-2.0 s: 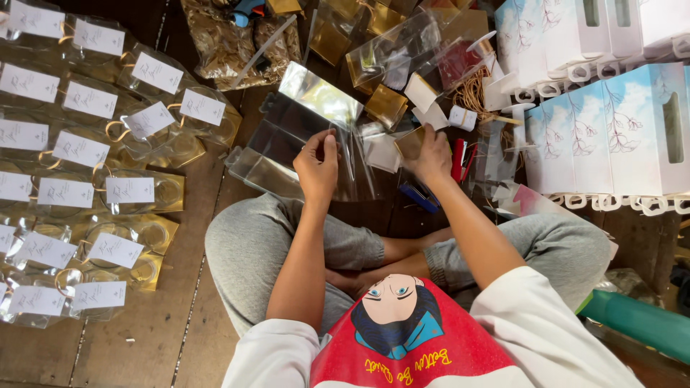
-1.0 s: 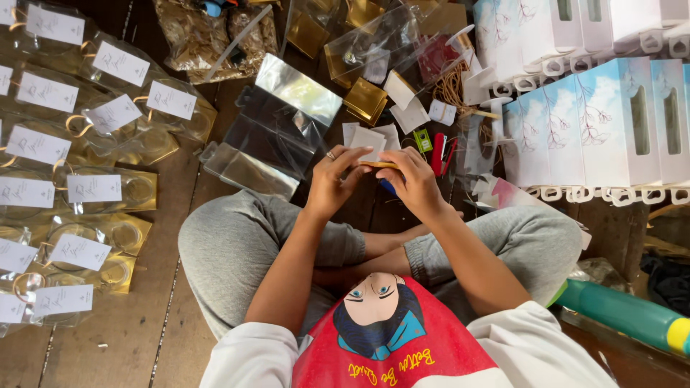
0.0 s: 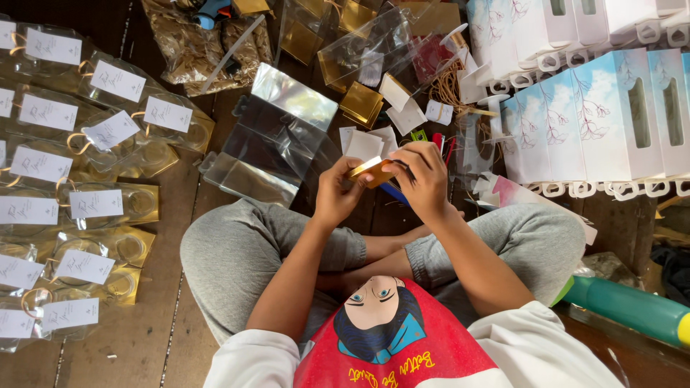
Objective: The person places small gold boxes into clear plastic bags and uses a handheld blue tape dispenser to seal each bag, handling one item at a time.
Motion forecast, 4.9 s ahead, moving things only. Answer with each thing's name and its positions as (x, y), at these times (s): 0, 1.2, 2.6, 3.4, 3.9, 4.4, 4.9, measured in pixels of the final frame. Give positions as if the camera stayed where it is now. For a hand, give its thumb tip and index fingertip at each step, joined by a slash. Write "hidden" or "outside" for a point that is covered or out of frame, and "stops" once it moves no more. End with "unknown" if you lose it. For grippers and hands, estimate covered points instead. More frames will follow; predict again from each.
gold square cardboard base: (372, 172) (375, 173) (369, 176) (363, 174) (368, 169) (387, 172) (348, 204)
left hand: (372, 175)/(367, 169) (371, 172)/(363, 168) (370, 175)/(364, 170) (363, 171)/(354, 168) (374, 176)/(369, 163) (320, 159)/(284, 142) (329, 167)/(289, 133)
right hand: (381, 163)/(391, 150) (375, 166)/(385, 154) (373, 166)/(378, 156) (372, 172)/(391, 166) (379, 165)/(385, 167) (391, 171)/(400, 142) (345, 177)/(347, 183)

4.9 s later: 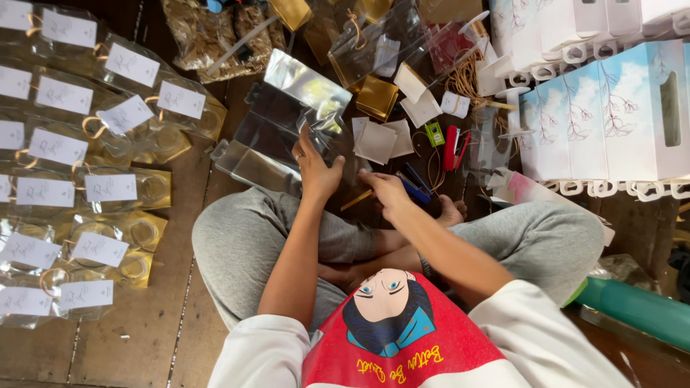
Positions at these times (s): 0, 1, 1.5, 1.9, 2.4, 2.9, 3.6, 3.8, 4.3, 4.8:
gold square cardboard base: (359, 197) (353, 174) (370, 141) (362, 135) (357, 132) (358, 136) (352, 132) (351, 132) (341, 134) (331, 131)
clear plastic folding box: (320, 127) (315, 112) (363, 109) (354, 104) (350, 99) (351, 103) (350, 89) (349, 87) (340, 105) (331, 104)
blue stapler: (414, 184) (414, 184) (414, 184) (414, 184) (414, 184) (414, 184) (414, 184) (414, 184) (414, 184) (390, 179)
left hand: (341, 159)/(302, 124) (329, 133)/(331, 137) (362, 153)/(341, 142) (369, 155)/(362, 160) (354, 150)/(359, 166) (350, 150)/(352, 167) (365, 155)/(362, 160) (364, 153)/(360, 161) (352, 150)/(350, 166) (341, 147)/(341, 158)
right hand: (357, 170)/(359, 176) (397, 159)/(365, 160) (382, 155)/(393, 148) (385, 144)/(389, 147) (381, 141)/(387, 146) (383, 150)/(380, 159) (376, 153)/(371, 160) (384, 155)/(376, 161) (366, 165)/(363, 167) (388, 184)/(412, 167)

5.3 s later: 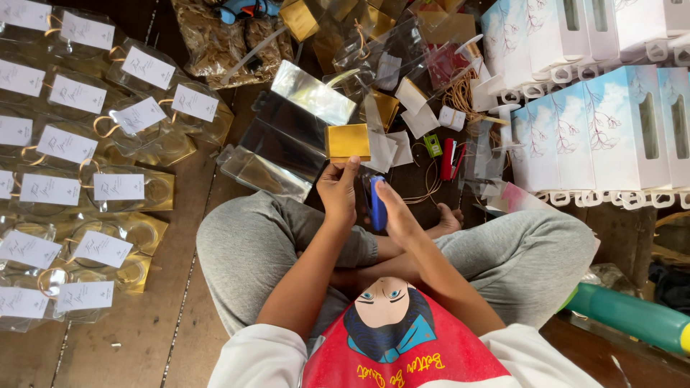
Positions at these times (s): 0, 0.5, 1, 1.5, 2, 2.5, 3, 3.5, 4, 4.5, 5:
gold square cardboard base: (348, 141) (357, 142) (365, 147) (372, 142) (375, 139) (372, 144) (394, 140) (384, 143) (388, 138) stops
clear plastic folding box: (349, 108) (354, 107) (361, 111) (364, 96) (352, 95) (350, 99) (377, 105) (373, 101) stops
blue stapler: (378, 203) (372, 182) (387, 184) (392, 187) (404, 180) (395, 179) (411, 175) (407, 171) (409, 171) (408, 172) (410, 167)
left hand: (356, 156)/(353, 166) (373, 159)/(369, 166) (365, 155)/(364, 157) (361, 154)/(359, 162) (374, 156)/(356, 145) (357, 151)/(355, 151) (366, 154)/(359, 150) (366, 156)/(359, 149) (367, 157)/(360, 149) (364, 153)/(357, 146) (372, 158)/(366, 149)
right hand: (373, 185)/(363, 179) (379, 170)/(375, 163) (390, 166)/(384, 163) (379, 161)/(381, 163) (384, 153)/(388, 156) (385, 157)/(386, 159) (399, 156)/(403, 163) (385, 157)/(390, 166) stops

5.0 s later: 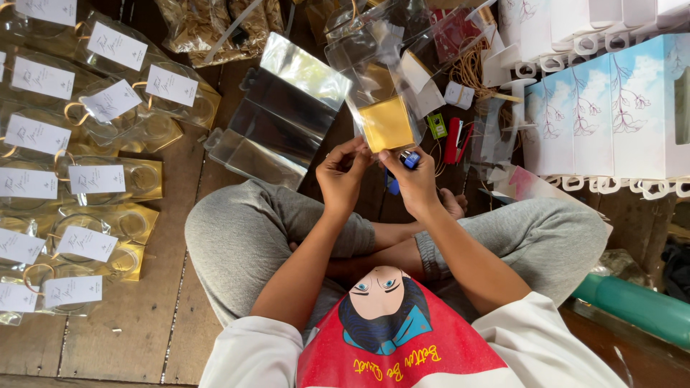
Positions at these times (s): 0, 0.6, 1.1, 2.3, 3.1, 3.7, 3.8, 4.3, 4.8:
gold square cardboard base: (386, 125) (382, 130) (379, 139) (366, 127) (366, 135) (371, 138) (362, 133) (366, 144) (370, 159)
clear plastic folding box: (370, 82) (366, 84) (364, 91) (337, 84) (323, 88) (339, 91) (337, 89) (380, 116) (401, 152)
blue stapler: (402, 169) (391, 172) (387, 178) (377, 185) (370, 180) (376, 172) (374, 175) (401, 196) (401, 196)
left hand: (366, 149)/(360, 139) (366, 147)/(359, 136) (364, 154)/(358, 149) (354, 142)/(351, 145) (357, 148)/(353, 152) (363, 154)/(357, 158) (353, 149)/(349, 153) (336, 153)/(341, 148) (352, 148)/(346, 140)
right hand: (377, 151)/(387, 153) (368, 150)/(376, 161) (363, 160)/(371, 174) (374, 177)/(380, 146) (362, 179)/(378, 156) (372, 173)/(378, 161) (363, 175)/(373, 159) (391, 167)/(411, 140) (401, 158)/(406, 155)

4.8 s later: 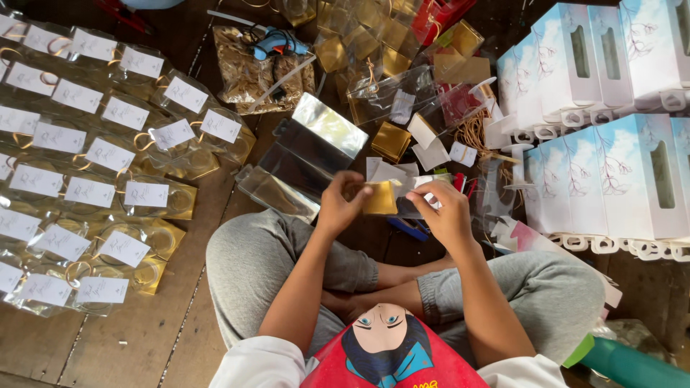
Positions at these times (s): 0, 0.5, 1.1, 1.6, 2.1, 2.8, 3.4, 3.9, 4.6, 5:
gold square cardboard base: (379, 198) (360, 202) (346, 200) (350, 208) (358, 197) (355, 190) (357, 188) (357, 191) (345, 181) (335, 171)
clear plastic folding box: (408, 194) (394, 197) (385, 202) (392, 208) (401, 209) (394, 213) (396, 219) (396, 222) (392, 208) (362, 129)
left hand: (365, 188)/(360, 181) (354, 184)/(362, 159) (336, 180)/(339, 145) (345, 192)/(348, 145) (349, 188)/(368, 172) (369, 206)/(364, 152) (373, 207)/(371, 155) (374, 208)/(376, 158) (361, 198)/(366, 149) (301, 161)/(315, 136)
right hand: (407, 198)/(411, 196) (418, 257)/(385, 240) (406, 225)/(380, 210) (401, 235)/(381, 230) (392, 223)/(374, 196) (370, 225)/(355, 200) (364, 229)/(355, 203) (360, 231)/(356, 202) (378, 221)/(359, 197) (456, 180)/(451, 170)

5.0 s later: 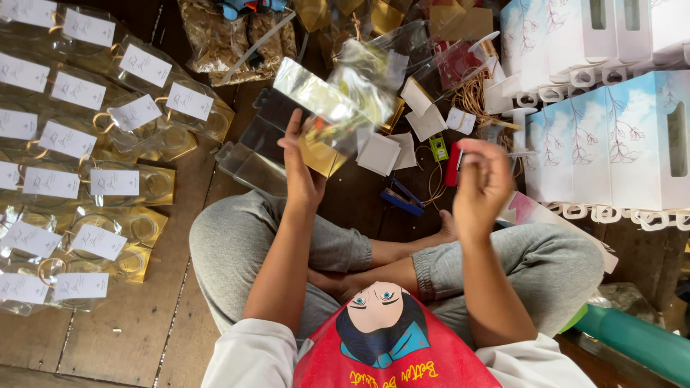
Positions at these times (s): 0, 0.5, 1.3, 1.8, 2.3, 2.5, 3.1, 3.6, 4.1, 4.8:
gold square cardboard base: (321, 151) (356, 167) (373, 166) (434, 198) (328, 158) (371, 158) (441, 153) (459, 161) (465, 174) (464, 167)
clear plastic folding box: (350, 102) (365, 110) (372, 115) (470, 147) (294, 69) (346, 73) (460, 86) (538, 107) (574, 100) (521, 81)
blue stapler: (402, 197) (402, 197) hidden hidden (447, 179) (436, 204) (470, 198) (476, 226) (467, 237) (478, 228)
left hand: (282, 143)/(298, 112) (339, 161)/(322, 145) (383, 174)/(380, 183) (431, 221)/(424, 213) (342, 176)/(340, 176) (382, 174)/(379, 174) (447, 199)/(437, 185) (433, 178)/(430, 183) (449, 199)/(441, 196) (462, 199)/(450, 199)
right hand: (455, 159)/(450, 148) (373, 179)/(372, 173) (383, 176)/(386, 176) (396, 181)/(407, 173) (466, 161)/(430, 149) (457, 216)/(434, 171) (479, 208)/(458, 183) (502, 231)/(458, 195) (491, 244)/(455, 205) (504, 238)/(474, 188)

